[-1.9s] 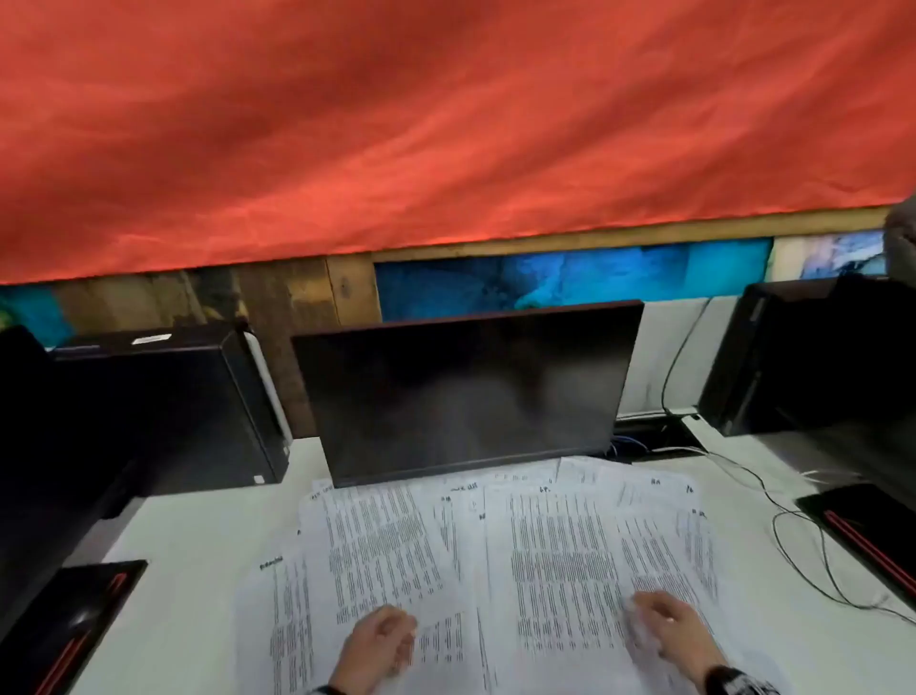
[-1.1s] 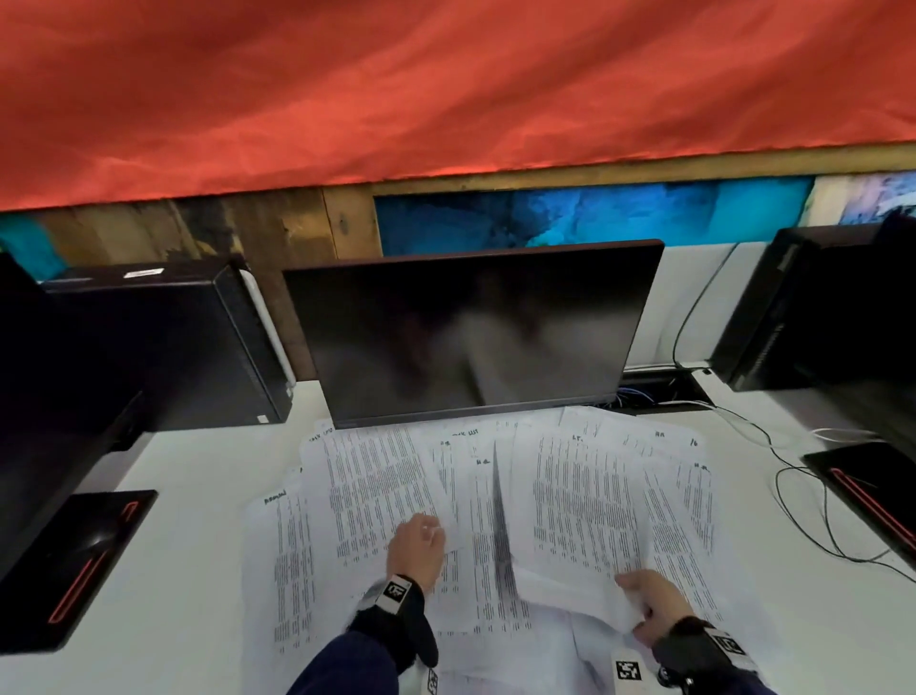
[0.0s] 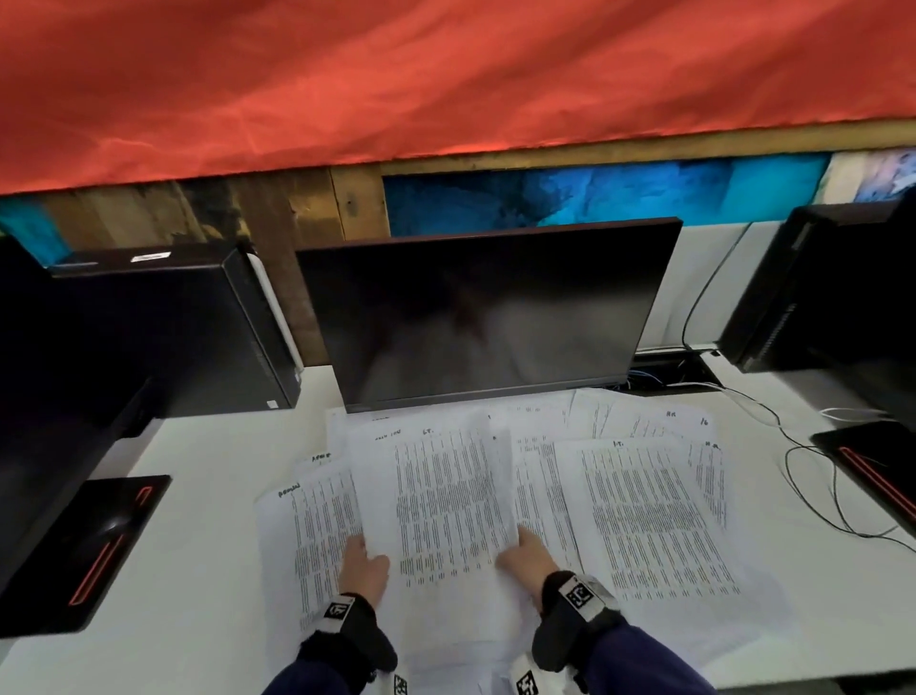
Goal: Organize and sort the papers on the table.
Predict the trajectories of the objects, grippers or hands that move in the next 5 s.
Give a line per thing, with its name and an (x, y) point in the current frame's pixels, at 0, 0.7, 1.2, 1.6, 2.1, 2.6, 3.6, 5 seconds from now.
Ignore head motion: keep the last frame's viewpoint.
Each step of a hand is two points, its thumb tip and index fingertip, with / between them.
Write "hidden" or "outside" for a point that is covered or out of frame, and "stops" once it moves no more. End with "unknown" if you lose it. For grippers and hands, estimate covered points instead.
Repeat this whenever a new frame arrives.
stack of printed papers: (651, 527) (643, 519) (622, 514) (610, 507) (521, 508) (566, 504) (489, 413) (512, 443)
stack of printed papers: (441, 509) (486, 575) stops
left hand: (382, 567)/(372, 545) (542, 532)/(524, 527) (579, 550)/(578, 550) (530, 535)/(528, 510) (450, 563)/(450, 536) (452, 547)/(435, 546) (426, 463)/(426, 441) (469, 398)/(467, 391)
right hand: (505, 558)/(492, 543) (687, 563)/(743, 562) (672, 563)/(696, 525) (671, 551)/(696, 529) (714, 551)/(708, 525) (663, 581)/(660, 551) (545, 452)/(538, 432) (536, 410)/(528, 401)

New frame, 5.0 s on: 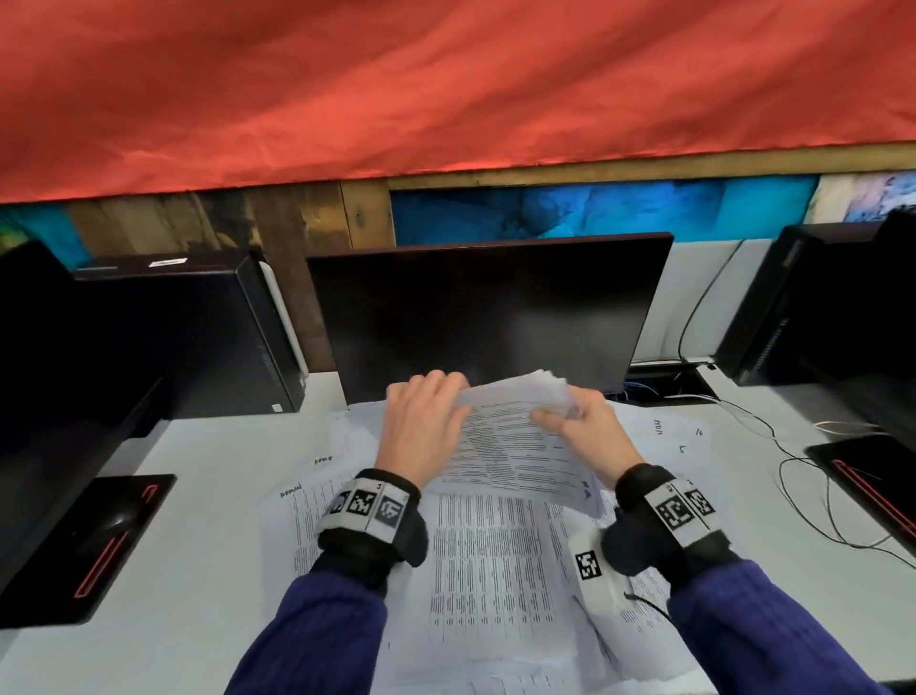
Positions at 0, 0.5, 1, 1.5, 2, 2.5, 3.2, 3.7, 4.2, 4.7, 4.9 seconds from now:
stack of printed papers: (508, 441) (487, 473) (480, 476) (503, 477) (476, 424) (466, 452) (462, 465) (268, 555) (205, 583) stops
stack of printed papers: (490, 562) (490, 562) (490, 562) (490, 562) (490, 562) (490, 562) (490, 562) (490, 562) (490, 562) (490, 562) (467, 543)
left hand: (468, 398)/(466, 392) (416, 450)/(399, 427) (397, 419)/(393, 425) (473, 446)/(493, 422) (410, 433)/(392, 408) (410, 472)/(390, 455) (396, 500)/(385, 482) (188, 605)/(204, 580) (305, 542)/(286, 513) (418, 551)/(383, 532) (428, 540)/(401, 526)
right hand: (532, 411)/(524, 403) (546, 468)/(555, 446) (562, 479)/(550, 424) (569, 462)/(570, 413) (521, 442)/(518, 424) (515, 428)/(518, 376) (515, 460)/(506, 443) (441, 553)/(456, 532) (453, 561)/(459, 538) (524, 553)/(566, 537) (527, 568)/(567, 551)

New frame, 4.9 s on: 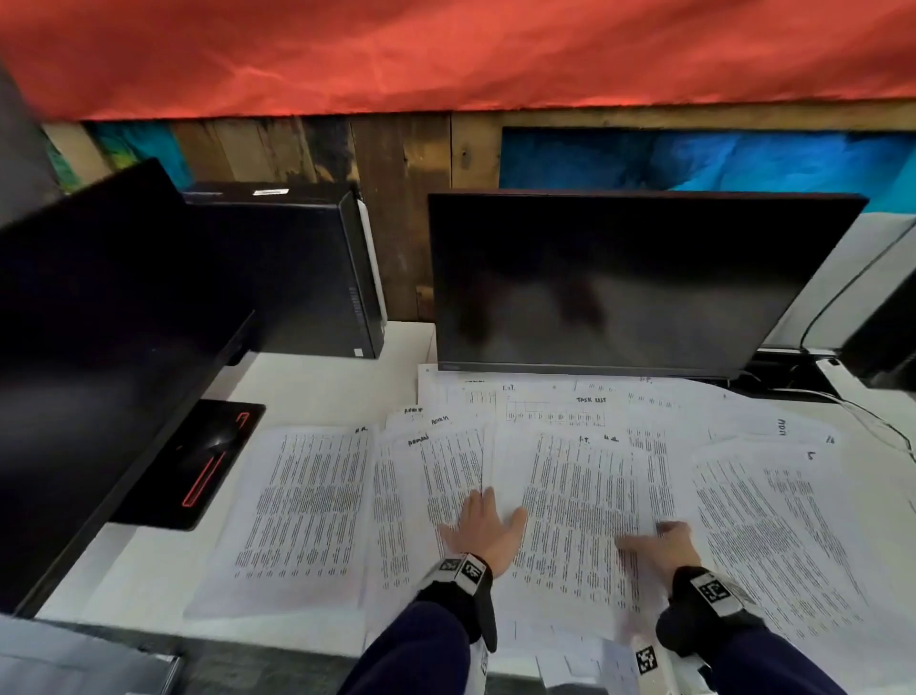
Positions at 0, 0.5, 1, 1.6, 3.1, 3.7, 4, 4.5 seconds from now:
stack of printed papers: (575, 519) (574, 510) (557, 512) (552, 513) (575, 507) (556, 542) (564, 537) (567, 534)
left hand: (518, 506)/(485, 486) (505, 498)/(466, 479) (481, 493)/(432, 480) (459, 493)/(413, 484) (495, 506)/(448, 495) (475, 510)/(469, 487) (450, 498)/(457, 491) (498, 492)/(496, 492)
right hand: (616, 549)/(658, 538) (630, 545)/(645, 531) (612, 533)/(636, 514) (586, 518)/(611, 521) (642, 555)/(640, 515) (621, 537)/(675, 520) (664, 547)/(663, 538) (639, 507)/(654, 503)

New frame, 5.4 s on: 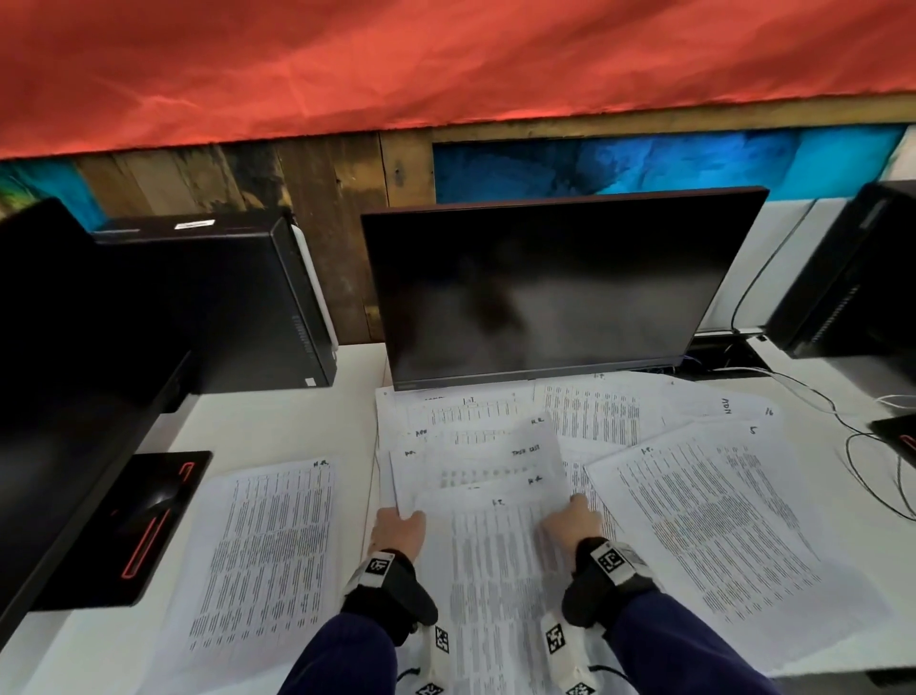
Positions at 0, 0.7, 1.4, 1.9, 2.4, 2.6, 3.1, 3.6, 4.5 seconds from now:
stack of printed papers: (490, 545) (498, 401) (489, 420) (494, 426) (517, 417) (512, 444) (512, 434) stops
left hand: (420, 518)/(398, 516) (436, 418)/(426, 399) (429, 422)/(407, 397) (463, 380)/(474, 372) (423, 391)/(405, 378) (441, 422)/(424, 398) (428, 375)/(428, 375) (463, 365)/(460, 373) (463, 364)/(454, 375)
right hand: (557, 522)/(565, 509) (566, 408)/(564, 381) (541, 405)/(552, 380) (532, 378)/(519, 336) (592, 412)/(589, 402) (578, 431)/(594, 408) (600, 443)/(584, 385) (589, 430)/(579, 385) (589, 423)/(573, 386)

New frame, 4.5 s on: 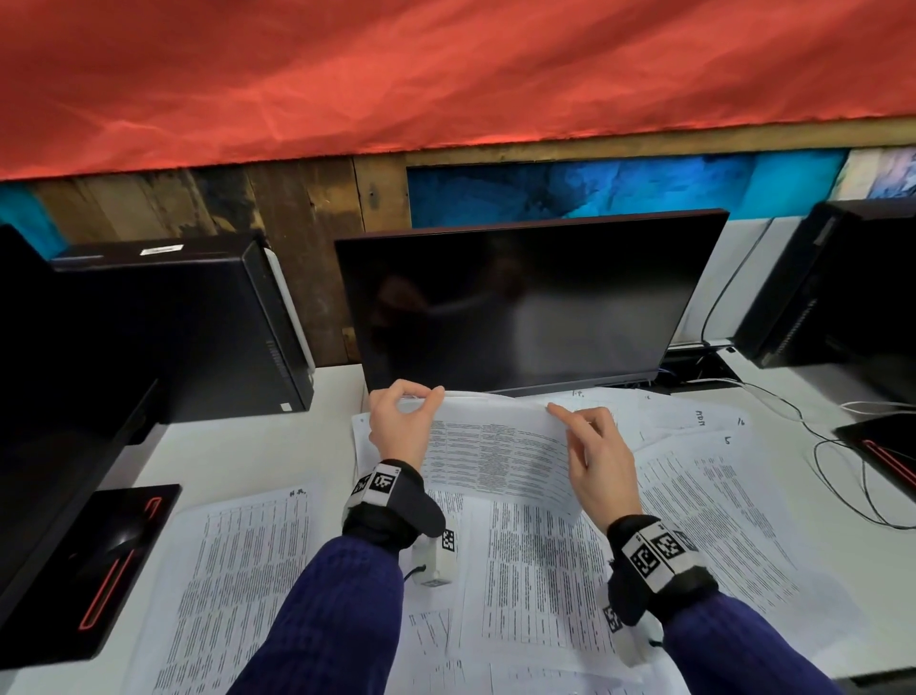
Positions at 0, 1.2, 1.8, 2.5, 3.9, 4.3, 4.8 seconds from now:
stack of printed papers: (494, 450) (497, 419) (460, 461) (244, 589) (229, 600) stops
bundle of loose printed sheets: (541, 576) (541, 576) (541, 576) (541, 576) (573, 554) (580, 549) (609, 533)
left hand: (442, 387)/(433, 398) (426, 421)/(412, 395) (401, 509)/(375, 488) (139, 654)/(128, 628) (450, 508)/(443, 538) (489, 565)/(470, 538) (485, 506)/(478, 495)
right hand: (569, 442)/(552, 405) (544, 441)/(535, 423) (512, 494)/(509, 480) (500, 570)/(508, 538) (606, 504)/(615, 522) (609, 544)/(628, 532) (634, 555)/(636, 544)

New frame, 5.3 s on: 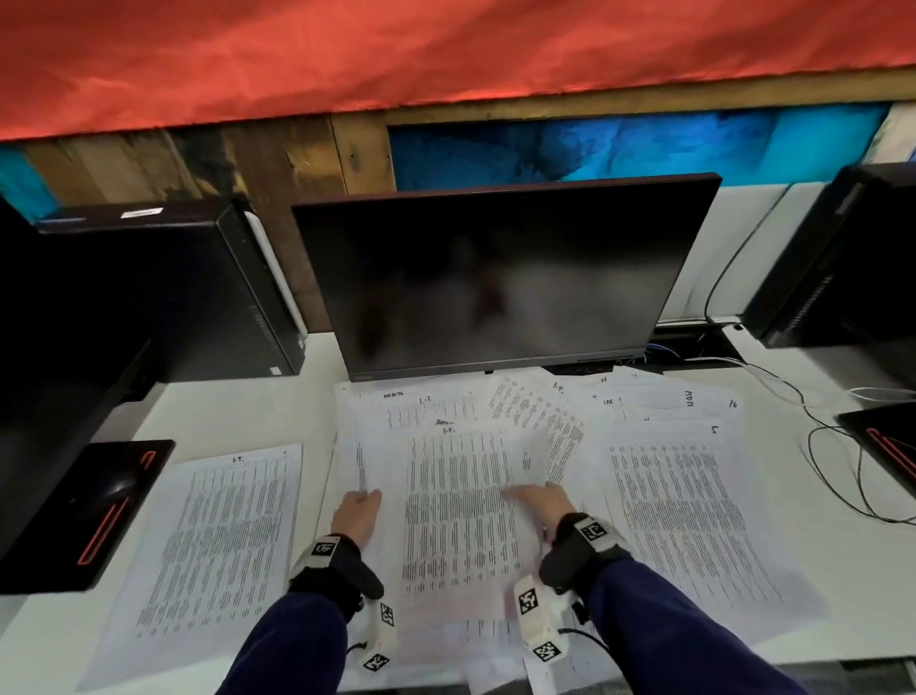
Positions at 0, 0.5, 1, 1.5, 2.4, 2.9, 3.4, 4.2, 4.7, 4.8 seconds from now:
bundle of loose printed sheets: (461, 513) (503, 477) (474, 500) (429, 513) (653, 520) (680, 528) (579, 531) (531, 485) (488, 477) (474, 470)
left hand: (379, 496)/(370, 504) (399, 479)/(389, 471) (388, 483)/(364, 480) (388, 497)/(356, 497) (549, 505)/(523, 508) (565, 523)/(565, 505) (475, 513)/(441, 501) (458, 472)/(446, 443) (438, 430)/(414, 413) (434, 424)/(412, 408)
right hand: (503, 495)/(515, 495) (563, 499)/(582, 505) (550, 510)/(555, 503) (504, 520)/(496, 501) (711, 524)/(766, 521) (735, 528)/(755, 507) (686, 529)/(695, 519) (594, 471)/(595, 450) (554, 449)/(561, 412) (549, 445)/(553, 412)

